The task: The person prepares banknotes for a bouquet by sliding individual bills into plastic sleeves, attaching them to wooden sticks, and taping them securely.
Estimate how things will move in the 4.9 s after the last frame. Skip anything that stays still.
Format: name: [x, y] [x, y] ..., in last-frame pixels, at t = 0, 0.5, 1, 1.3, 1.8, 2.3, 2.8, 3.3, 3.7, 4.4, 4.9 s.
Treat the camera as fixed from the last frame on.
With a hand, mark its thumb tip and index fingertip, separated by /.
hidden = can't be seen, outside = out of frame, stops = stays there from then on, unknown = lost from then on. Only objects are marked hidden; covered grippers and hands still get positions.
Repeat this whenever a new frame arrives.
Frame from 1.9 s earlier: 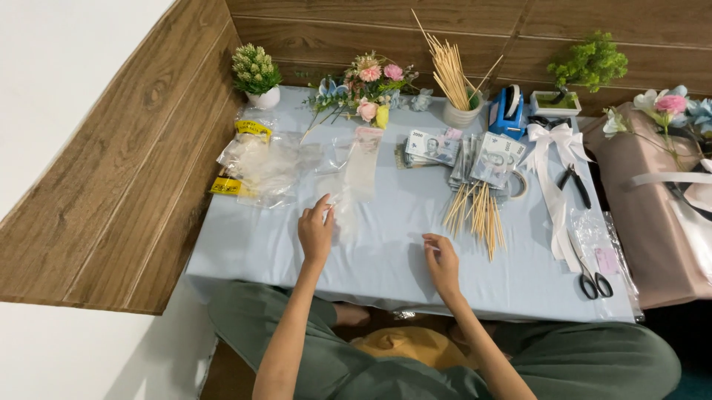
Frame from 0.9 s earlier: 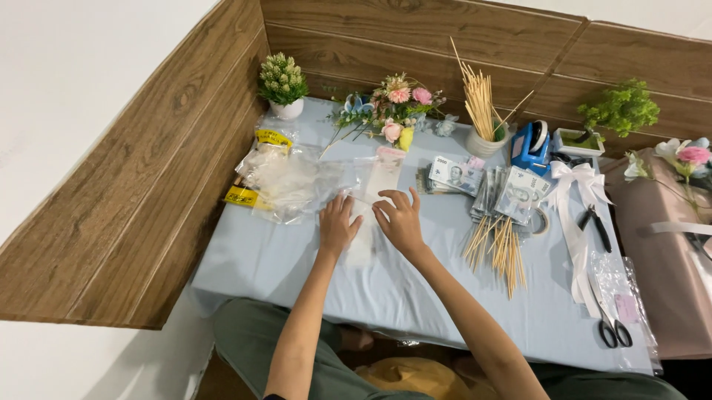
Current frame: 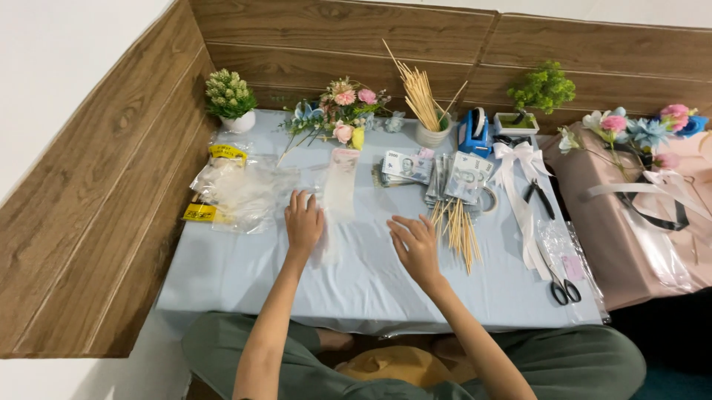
clear plastic sleeve: [362, 236] [387, 272] [392, 262] [385, 253] [368, 253] [369, 237] [313, 228] [309, 243] [308, 243] [333, 254] [341, 256]
2000 rupiah banknote: [407, 167] [407, 167] [407, 167] [407, 167] [407, 167] [407, 167] [407, 167] [403, 160] [400, 162] [401, 254] [404, 262]
left hand: [320, 210]/[313, 199] [377, 245]/[376, 236] [385, 251]/[394, 237] [378, 245]/[384, 235] [407, 267]/[388, 227] [366, 227]/[366, 221] [321, 224]/[322, 221] [317, 234]/[321, 233] [319, 236]/[323, 232] [352, 245]/[355, 240] [364, 249]/[365, 243]
right hand: [391, 231]/[388, 224] [378, 310]/[382, 283] [399, 245]/[396, 236] [393, 241]/[396, 237] [403, 223]/[403, 220] [396, 229]/[392, 222] [415, 167]/[416, 146] [418, 158]/[420, 152] [422, 152]/[421, 151] [418, 260]/[419, 253] [424, 267]/[423, 260]

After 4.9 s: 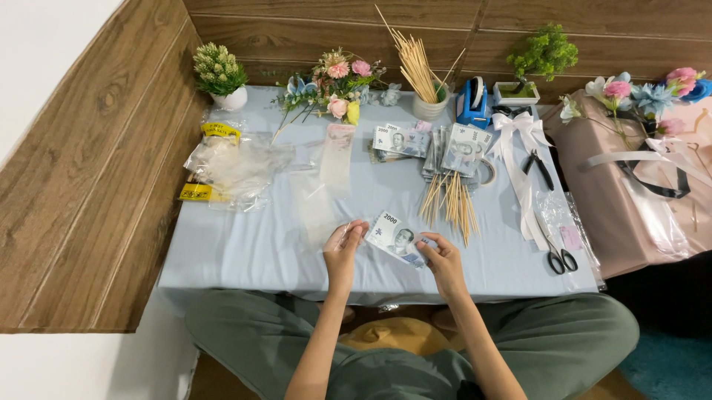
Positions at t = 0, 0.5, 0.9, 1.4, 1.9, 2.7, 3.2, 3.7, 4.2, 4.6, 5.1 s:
clear plastic sleeve: [336, 236] [340, 234] [338, 232] [343, 232] [346, 233] [363, 235] [367, 236] stops
2000 rupiah banknote: [399, 240] [401, 241] [405, 241] [401, 242] [399, 240] [378, 238] stops
left hand: [359, 228]/[360, 221] [364, 227]/[364, 219] [355, 224]/[356, 217] [366, 226]/[366, 222] [373, 231]/[369, 226] [373, 233]/[367, 237] [390, 237]/[359, 222] [381, 236]/[371, 229] [383, 235]/[380, 235] [373, 232]/[369, 227] [371, 229]/[367, 226]
right hand: [419, 244]/[419, 237] [420, 244]/[419, 236] [422, 245]/[420, 239] [417, 243]/[414, 235] [415, 241]/[412, 234] [402, 245]/[404, 244] [397, 247]/[400, 245] [392, 247]/[392, 242] [391, 252]/[394, 255] [390, 248]/[397, 254] [393, 244]/[397, 251]

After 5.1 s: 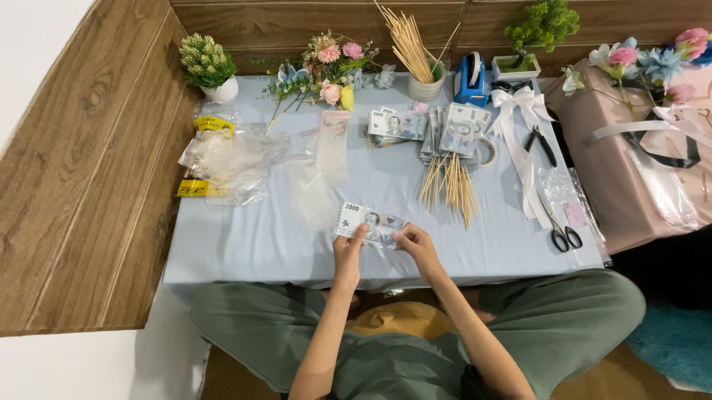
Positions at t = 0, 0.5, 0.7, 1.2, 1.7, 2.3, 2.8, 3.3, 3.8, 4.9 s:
clear plastic sleeve: [369, 227] [367, 225] [361, 222] [368, 213] [392, 218] [388, 203] [380, 202] [384, 220] stops
2000 rupiah banknote: [370, 227] [367, 225] [360, 221] [368, 213] [392, 218] [388, 204] [379, 200] [384, 217] stops
left hand: [367, 220]/[363, 217] [361, 222]/[358, 219] [353, 219]/[351, 216] [352, 219]/[347, 212] [380, 209]/[378, 201] [379, 188]/[379, 187] [377, 223]/[379, 222] [375, 245]/[375, 245] [377, 247]/[372, 248] [373, 247]/[370, 234]
right hand: [392, 233]/[396, 240] [394, 231]/[394, 235] [419, 219]/[392, 224] [394, 222]/[395, 223] [396, 206]/[394, 204] [394, 183]/[395, 181] [400, 223]/[399, 222] [396, 241]/[398, 240] [394, 241]/[398, 239] [393, 241]/[395, 234]

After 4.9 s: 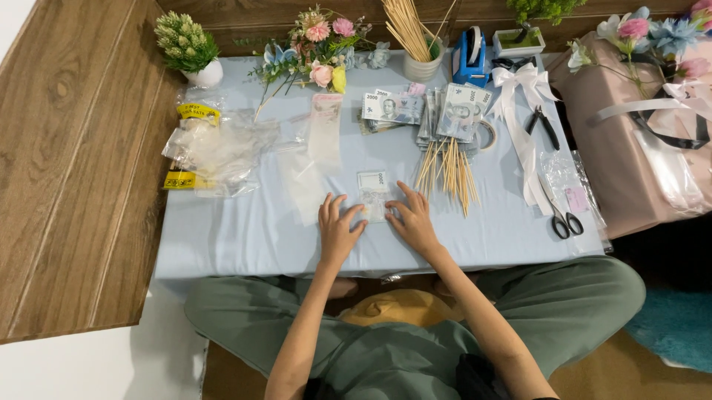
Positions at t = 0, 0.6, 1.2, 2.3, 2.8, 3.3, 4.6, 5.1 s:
clear plastic sleeve: [374, 196] [373, 194] [369, 176] [369, 187] stops
2000 rupiah banknote: [374, 193] [373, 192] [369, 176] [369, 186] stops
wooden stick: hidden hidden hidden hidden outside [401, 216] [381, 214] [381, 214]
left hand: [365, 221]/[362, 207] [366, 220]/[371, 206] [366, 201]/[365, 186] [371, 201]/[372, 186] [372, 207]/[371, 192] [367, 208]/[367, 198] [368, 206]/[368, 192] [371, 208]/[371, 198]
right hand: [385, 213]/[387, 206] [386, 215]/[381, 206] [425, 180]/[417, 171] outside/[410, 1] outside [421, 223]/[420, 221] [393, 227]/[399, 229] [391, 227]/[398, 229]

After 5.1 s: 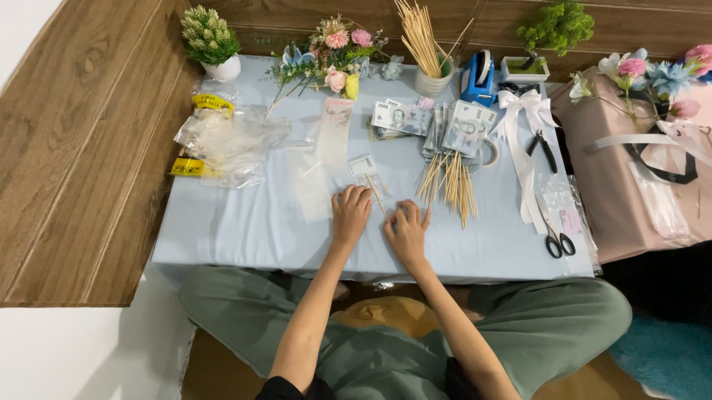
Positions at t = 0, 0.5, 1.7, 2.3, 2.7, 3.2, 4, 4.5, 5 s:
right hand: [388, 221]/[395, 224] [388, 222]/[394, 224] [497, 101]/[499, 93] [490, 93]/[492, 97] [489, 109]/[498, 117] [490, 109]/[490, 118] [435, 140]/[429, 133] [377, 181]/[357, 152] [375, 181]/[352, 154]

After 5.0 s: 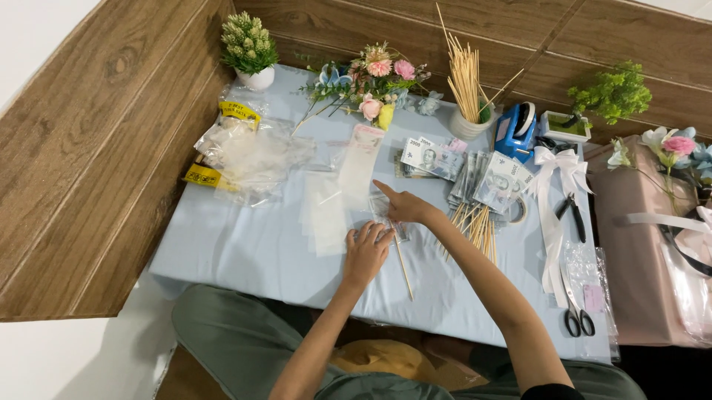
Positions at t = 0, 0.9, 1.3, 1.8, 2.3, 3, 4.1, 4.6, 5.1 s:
wooden stick: [400, 259] [400, 259] [400, 259] [395, 263] [384, 250] [384, 243] stops
right hand: [392, 216]/[373, 184] [386, 219]/[384, 182] [386, 219]/[386, 182] [395, 221]/[396, 193] [423, 193]/[420, 191] [548, 148]/[543, 142] [528, 147]/[532, 152] [526, 155]/[528, 155] [525, 158]/[526, 158]

